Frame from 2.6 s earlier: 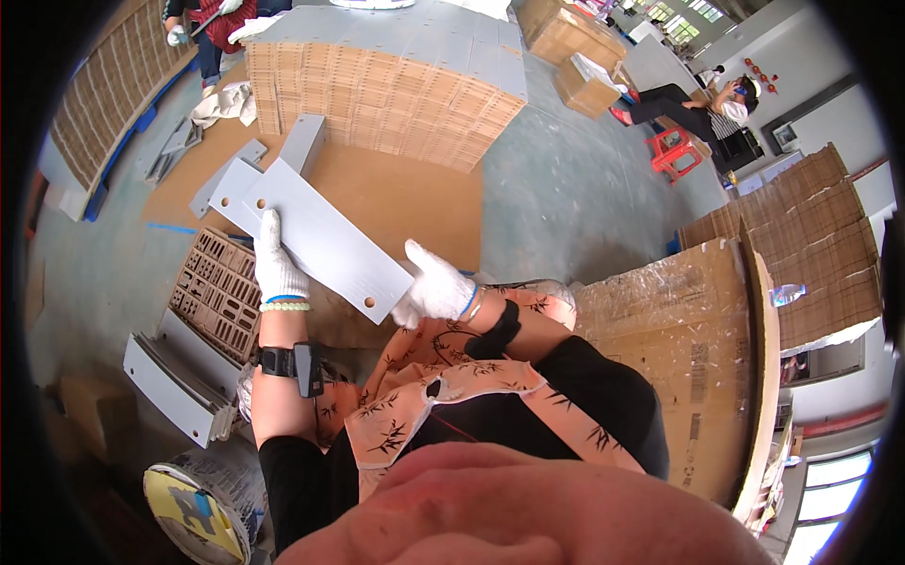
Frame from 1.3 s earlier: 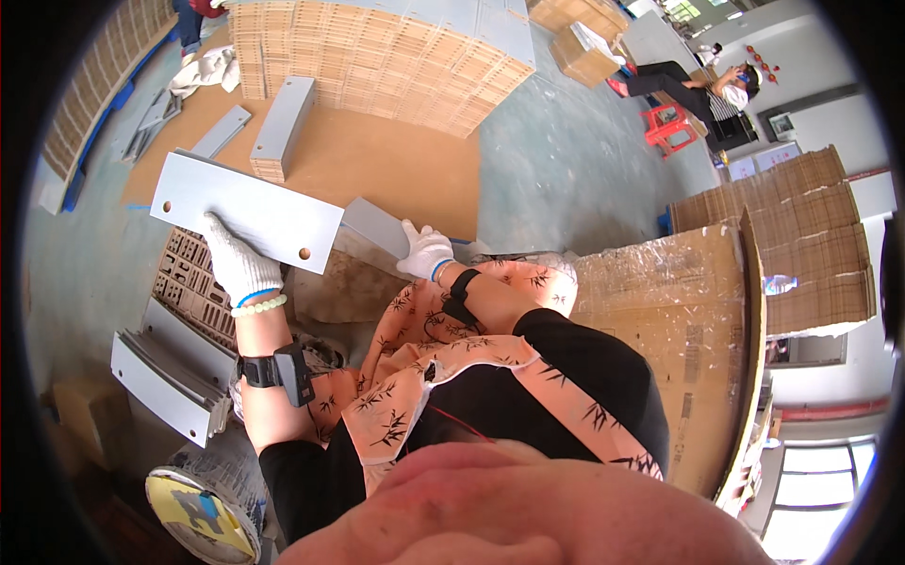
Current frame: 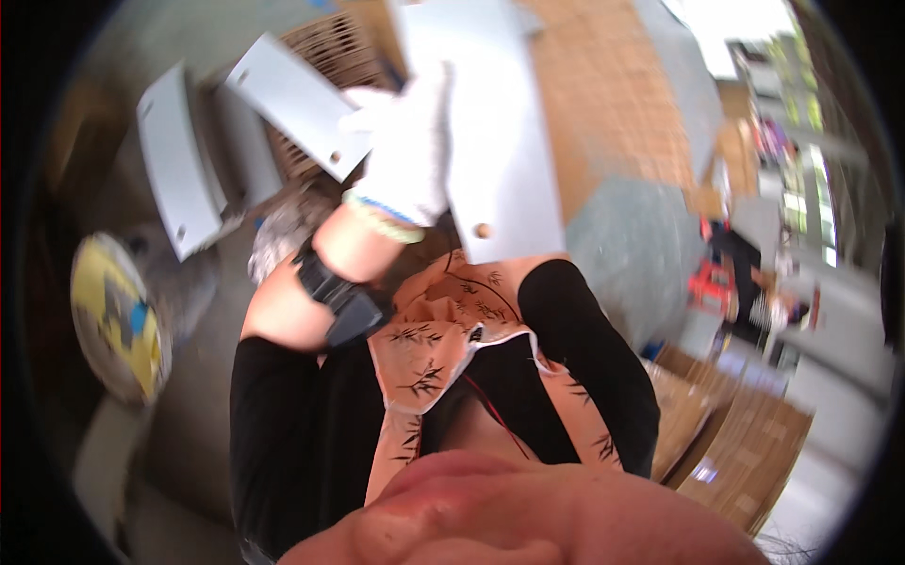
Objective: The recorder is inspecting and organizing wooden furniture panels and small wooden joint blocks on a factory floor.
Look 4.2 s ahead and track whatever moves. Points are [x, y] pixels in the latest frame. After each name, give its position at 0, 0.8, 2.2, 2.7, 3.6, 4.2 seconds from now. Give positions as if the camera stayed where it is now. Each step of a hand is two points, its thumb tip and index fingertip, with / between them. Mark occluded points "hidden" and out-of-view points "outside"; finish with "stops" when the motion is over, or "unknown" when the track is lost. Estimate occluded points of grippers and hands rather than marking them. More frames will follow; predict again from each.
grey wooden panel with two holes: [300, 106] [251, 139] stops
grey wooden panel with two holes: [484, 120] [484, 115] [543, 147] [550, 180] [518, 206] [517, 196]
grey wooden panel with two holes: hidden hidden [462, 28] [477, 29] [450, 84] [441, 92]
left hand: [439, 68]/[417, 73] [446, 89]/[462, 83] [476, 78]/[476, 75] [499, 76]/[490, 71] [419, 50]/[426, 55] [409, 53]/[421, 57]
right hand: [352, 122]/[339, 103] [290, 172]/[284, 138] [548, 225]/[551, 186] [582, 213]/[518, 200] [493, 244]/[521, 218] [498, 236]/[523, 212]

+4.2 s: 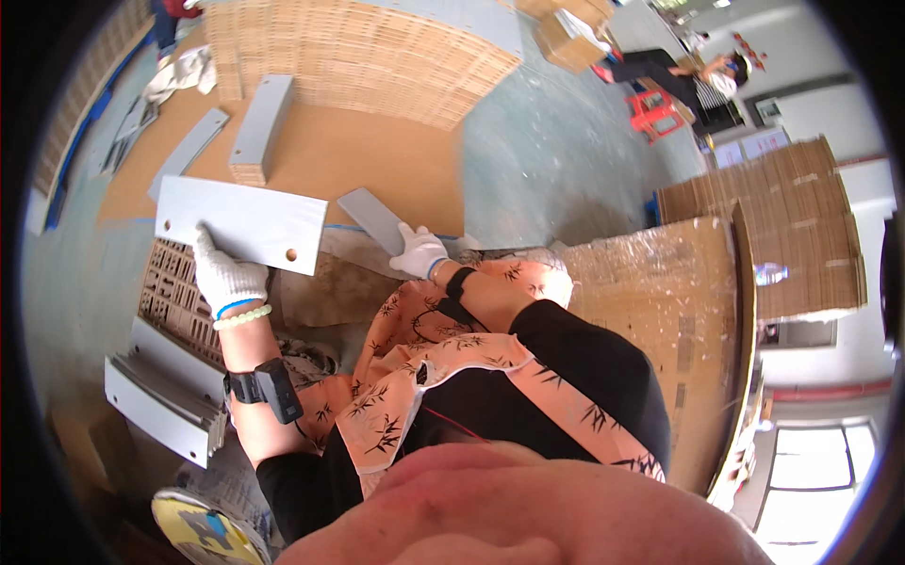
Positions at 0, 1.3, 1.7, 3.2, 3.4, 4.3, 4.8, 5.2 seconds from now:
grey wooden panel with two holes: [378, 223] [168, 352] [176, 363] [176, 363] [176, 363] hidden hidden hidden
grey wooden panel with two holes: [240, 223] [168, 306] [166, 310] [346, 238] [224, 283] [175, 381] stops
left hand: [195, 227]/[210, 214] [184, 240]/[205, 206] [183, 241]/[199, 203] [250, 226]/[273, 198] [278, 228]/[304, 192] [209, 239]/[228, 202] [211, 231]/[223, 206] [107, 393]/[108, 349]
right hand: [398, 262]/[404, 225] [203, 348]/[180, 314] [215, 349]/[200, 330] [363, 253]/[355, 216] [279, 275]/[266, 260] [252, 338]/[241, 324] [374, 245]/[363, 239] [330, 221]/[311, 217]

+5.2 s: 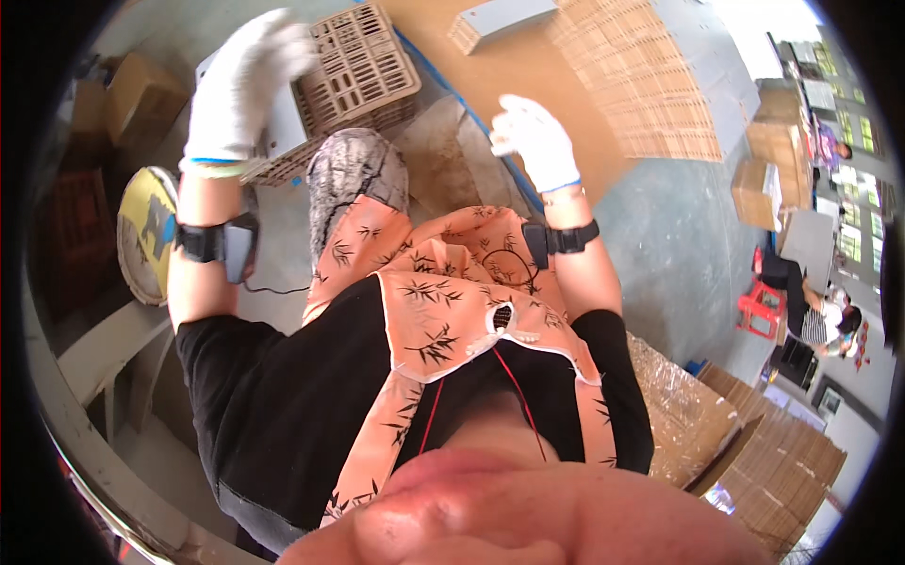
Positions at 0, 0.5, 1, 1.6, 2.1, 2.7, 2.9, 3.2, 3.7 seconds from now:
stack of grey wooden panels: [229, 110] [229, 110] [261, 107] [259, 110] [179, 138] stops
bundle of grey panels with drilled wooden ends: [509, 14] [509, 14] [509, 14] [509, 14] [509, 14] [509, 14] [509, 14] [509, 14] outside
left hand: [243, 41]/[274, 23] [202, 92]/[208, 93] [233, 76]/[236, 83] [217, 111]/[236, 119] [334, 14]/outside [408, 9]/[404, 11] [412, 11]/[409, 23] [419, 17]/[411, 28] [410, 23]/[401, 37]
right hand: [512, 115]/[499, 101] [267, 73]/[292, 77] [254, 85]/[284, 77] [263, 125]/[280, 124] [485, 117]/[474, 119] [476, 72]/[460, 83] [468, 55]/[457, 66] [434, 49]/[432, 46] [428, 26]/[425, 41]

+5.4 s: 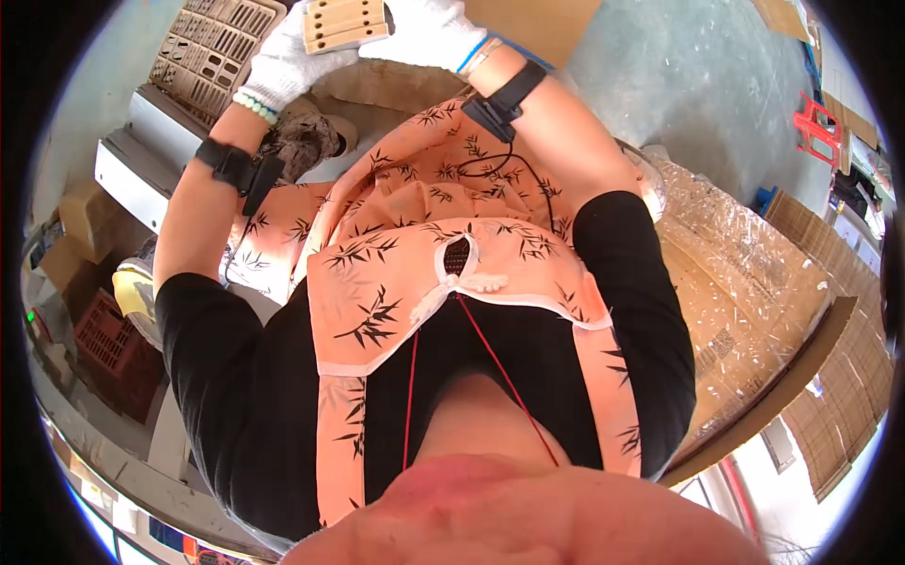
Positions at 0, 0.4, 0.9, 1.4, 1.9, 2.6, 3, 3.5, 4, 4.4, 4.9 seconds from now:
bundle of grey panels with drilled wooden ends: [345, 24] [347, 24] [362, 17] outside [349, 0] [378, 18] [386, 24] [388, 20] [418, 10] [407, 10] [399, 18]
left hand: [346, 55]/[332, 8] [360, 63]/[368, 19] [338, 10]/outside [326, 25]/outside [323, 21]/outside [320, 23]/outside [326, 29]/[322, 2] [338, 35]/[336, 9] [345, 41]/[345, 13] stops
right hand: [363, 41]/outside [385, 57]/[388, 18] [399, 53]/[406, 13] [392, 34]/outside [396, 40]/outside [419, 50]/[425, 10] [427, 54]/[430, 17] [430, 55]/[432, 23] [430, 50]/[433, 24] [421, 50]/[421, 22] [422, 52]/[412, 24]

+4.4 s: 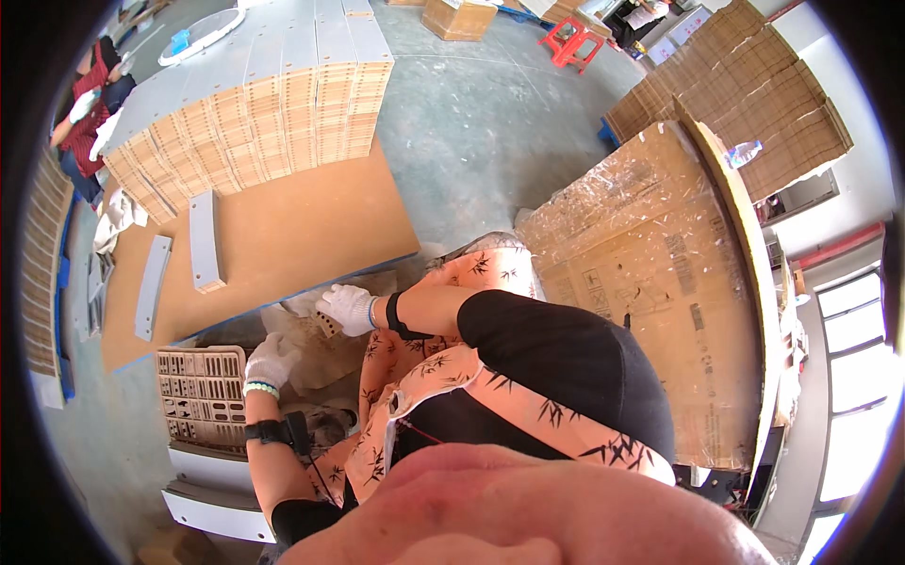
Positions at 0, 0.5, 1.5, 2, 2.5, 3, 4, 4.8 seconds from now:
bundle of grey panels with drilled wooden ends: [324, 321] [326, 326] [304, 339] [284, 337] [297, 307] [305, 323] [316, 333] [329, 320]
left hand: [295, 354]/[278, 336] [298, 352]/[280, 335] [278, 325]/[301, 328] [262, 329]/[264, 320] [317, 324]/[268, 305] [322, 342]/[284, 322] [318, 349]/[296, 319] [298, 339]/[280, 325]
right hand: [345, 326]/[328, 310] [347, 327]/[325, 315] [332, 340]/[304, 325] [356, 356]/[325, 334] [316, 309]/[295, 266] [323, 337]/[304, 304] [328, 335]/[309, 314] [344, 328]/[325, 301]

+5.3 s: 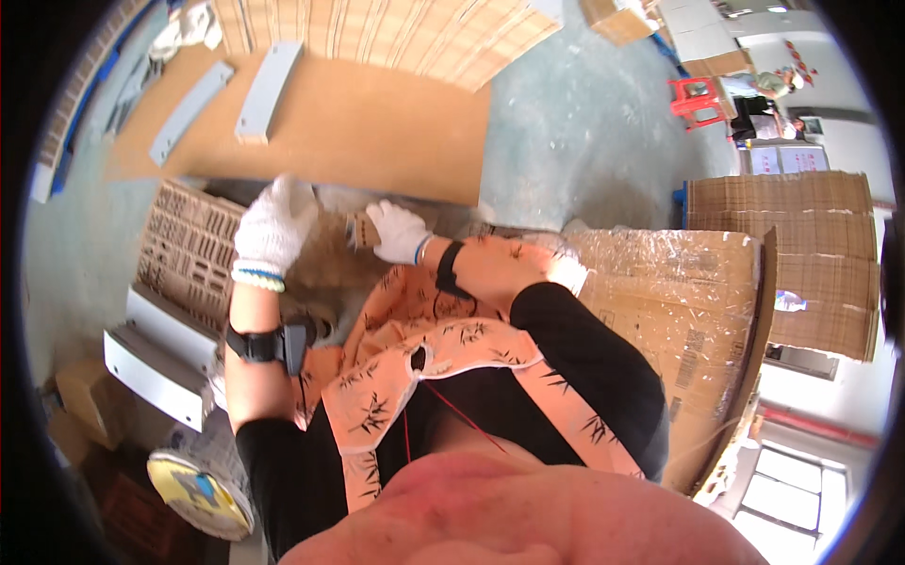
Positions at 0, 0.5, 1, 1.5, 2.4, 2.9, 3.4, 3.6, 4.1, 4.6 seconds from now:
left hand: [312, 204]/[293, 173] [320, 207]/[301, 175] [329, 213]/[310, 179] [334, 215]/[318, 181] [335, 218]/[321, 183] stops

